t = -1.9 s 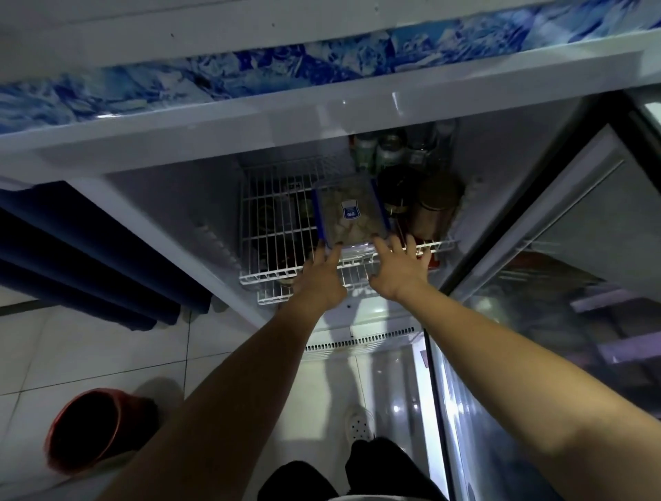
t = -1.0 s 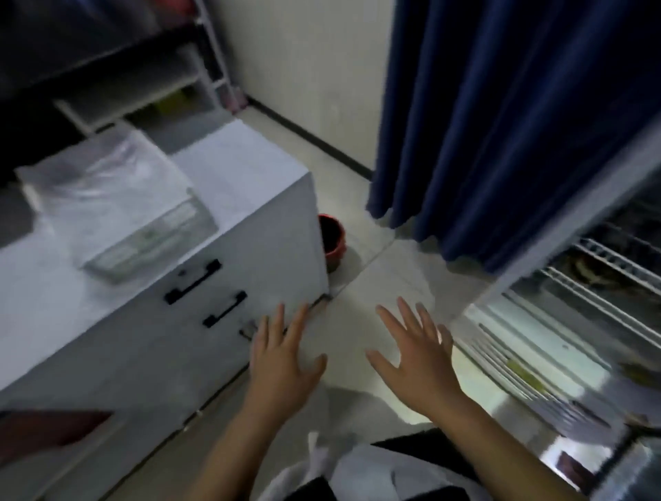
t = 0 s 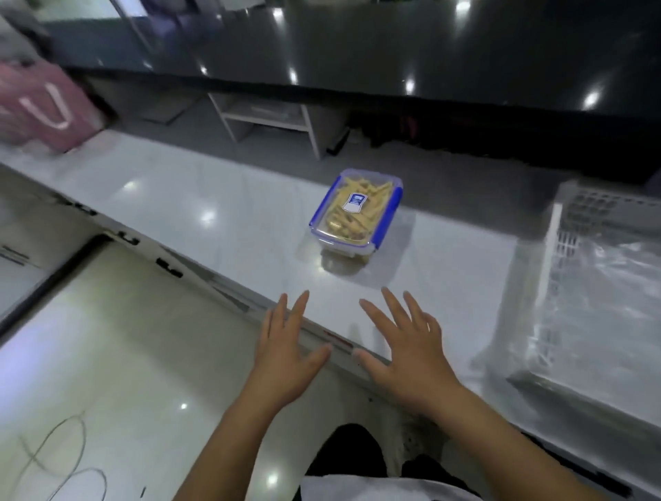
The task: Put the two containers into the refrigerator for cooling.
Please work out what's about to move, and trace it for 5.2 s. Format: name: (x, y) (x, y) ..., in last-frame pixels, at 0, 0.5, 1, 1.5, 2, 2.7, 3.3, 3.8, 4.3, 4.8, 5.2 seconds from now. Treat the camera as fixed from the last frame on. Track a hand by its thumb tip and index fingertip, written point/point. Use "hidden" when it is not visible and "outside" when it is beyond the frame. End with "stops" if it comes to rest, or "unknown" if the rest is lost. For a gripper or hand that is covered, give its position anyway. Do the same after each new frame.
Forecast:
clear blue-clip container of yellow food sticks: (356, 211) (353, 208) (355, 224) (353, 324) outside hidden hidden hidden hidden hidden hidden
left hand: (329, 342)/(303, 287) (337, 221)/(318, 192) (320, 217)/(329, 208) (315, 295)/(345, 282) outside unknown
right hand: (354, 343)/(362, 293) (358, 217)/(375, 198) (384, 208)/(379, 222) (390, 362)/(385, 353) outside unknown

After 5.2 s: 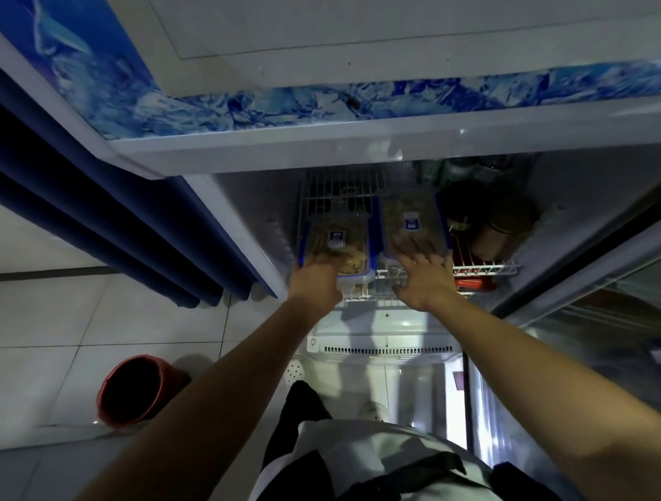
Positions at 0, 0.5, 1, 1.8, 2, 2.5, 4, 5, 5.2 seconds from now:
clear blue-clip container of yellow food sticks: (337, 244) (337, 223) (336, 225) (339, 227) (339, 227) (339, 227) (339, 227) hidden hidden
glass refrigerator door: (604, 346) (604, 346) (604, 346) (604, 346) (604, 346) (604, 346) (448, 422) (397, 296) (372, 303)
left hand: (334, 291)/(344, 259) (338, 280)/(342, 238) (334, 291)/(345, 249) (337, 315)/(351, 265) (343, 354)/(357, 291) outside/(511, 465) outside (251, 292)/(206, 226) (242, 299)/(217, 234)
right hand: (390, 283)/(394, 249) (392, 291)/(398, 249) (390, 296)/(398, 251) (384, 333)/(403, 284) (384, 370)/(413, 318) outside outside (330, 291)/(352, 227) (326, 296)/(341, 234)

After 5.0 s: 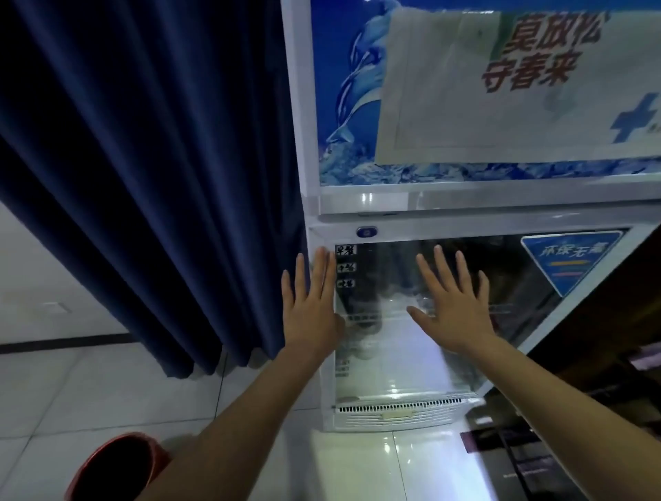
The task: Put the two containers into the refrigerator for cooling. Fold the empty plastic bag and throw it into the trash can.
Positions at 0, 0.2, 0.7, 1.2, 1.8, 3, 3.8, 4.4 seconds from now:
left hand: (342, 311)/(323, 254) (339, 315)/(335, 259) outside outside unknown
right hand: (409, 305)/(423, 257) (402, 312)/(416, 262) (317, 484)/(301, 419) outside unknown

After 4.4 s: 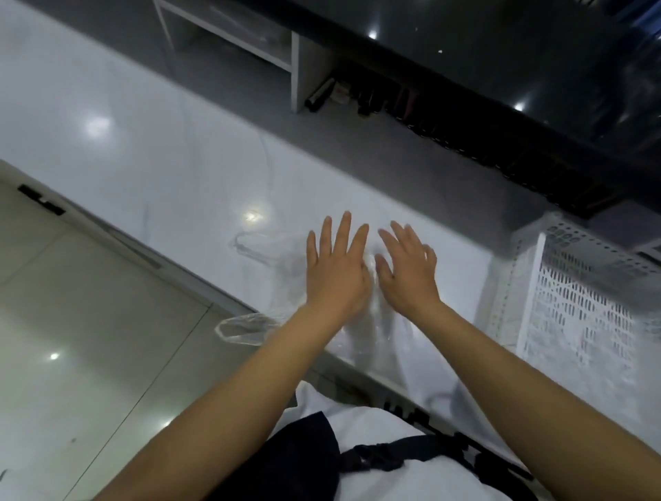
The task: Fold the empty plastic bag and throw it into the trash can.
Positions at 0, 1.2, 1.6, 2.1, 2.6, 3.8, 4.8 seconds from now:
clear plastic bag: (330, 289) (336, 303) (335, 304) (337, 309) (352, 251) (335, 286) (351, 282)
left hand: (364, 256)/(362, 221) (321, 284)/(302, 250) (351, 263)/(339, 230) (389, 254)/(387, 252) (312, 197)/(316, 193) (322, 246)/(311, 214) (366, 253)/(352, 216)
right hand: (378, 252)/(381, 230) (365, 310)/(382, 273) (366, 309)/(384, 273) (369, 316)/(376, 275) (406, 264)/(414, 236) (331, 303)/(345, 266) (391, 307)/(409, 259)

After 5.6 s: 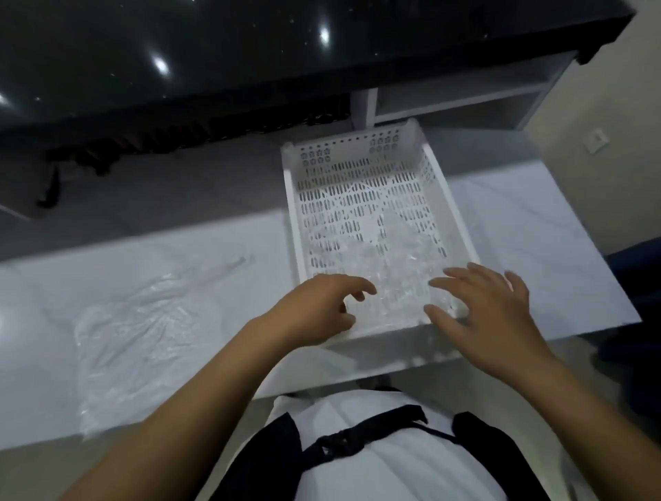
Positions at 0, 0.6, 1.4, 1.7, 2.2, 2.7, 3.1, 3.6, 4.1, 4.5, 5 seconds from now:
clear plastic bag: (387, 274) (390, 273) (197, 323) (109, 343) (118, 345) (139, 334) (134, 353) (168, 336) (174, 333) (187, 328) (161, 337)
left hand: (351, 315)/(376, 287) (370, 264)/(363, 239) (73, 399)/(56, 319) outside (12, 360)/outside (49, 399)/(23, 382) (54, 417)/(28, 395) (125, 351)/(96, 332) (135, 326)/(108, 304) (127, 328)/(96, 308) (56, 403)/(43, 384)
right hand: (424, 305)/(425, 282) (405, 237)/(410, 232) (132, 243)/(130, 239) outside (123, 333)/(135, 327) (129, 269)/(125, 276) (124, 321)/(117, 294) (161, 340)/(168, 297) (146, 327)/(155, 288) (188, 309)/(199, 268) (158, 336)/(156, 293)

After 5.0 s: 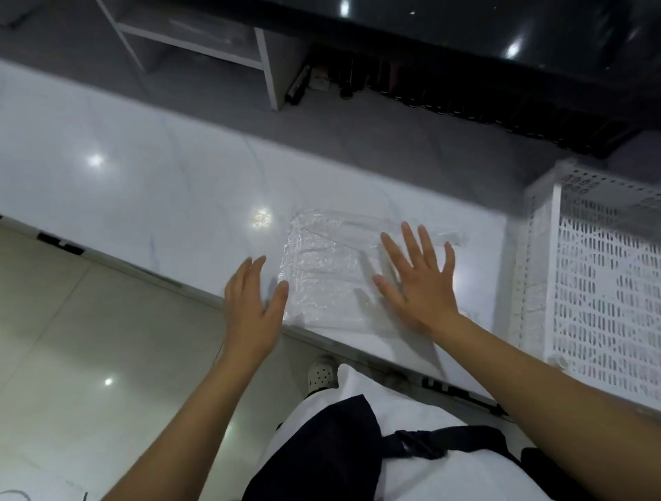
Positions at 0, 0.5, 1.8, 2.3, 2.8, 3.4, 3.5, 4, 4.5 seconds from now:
clear plastic bag: (351, 271) (338, 274) (354, 251) (345, 237) (359, 237) (355, 238) (358, 238) (351, 241) (331, 295)
left hand: (282, 283)/(263, 259) (286, 322)/(285, 289) (306, 255)/(311, 258) (297, 228)/(280, 193) (353, 236)/(353, 211) (328, 231)/(318, 200) (328, 230)/(313, 199) (285, 220)/(266, 195) (322, 350)/(306, 292)
right hand: (376, 274)/(384, 233) (341, 294)/(341, 257) (403, 267)/(398, 262) (396, 216)/(388, 225) (369, 231)/(369, 210) (381, 236)/(402, 209) (387, 235)/(407, 209) (387, 245)/(398, 214) (359, 287)/(345, 246)

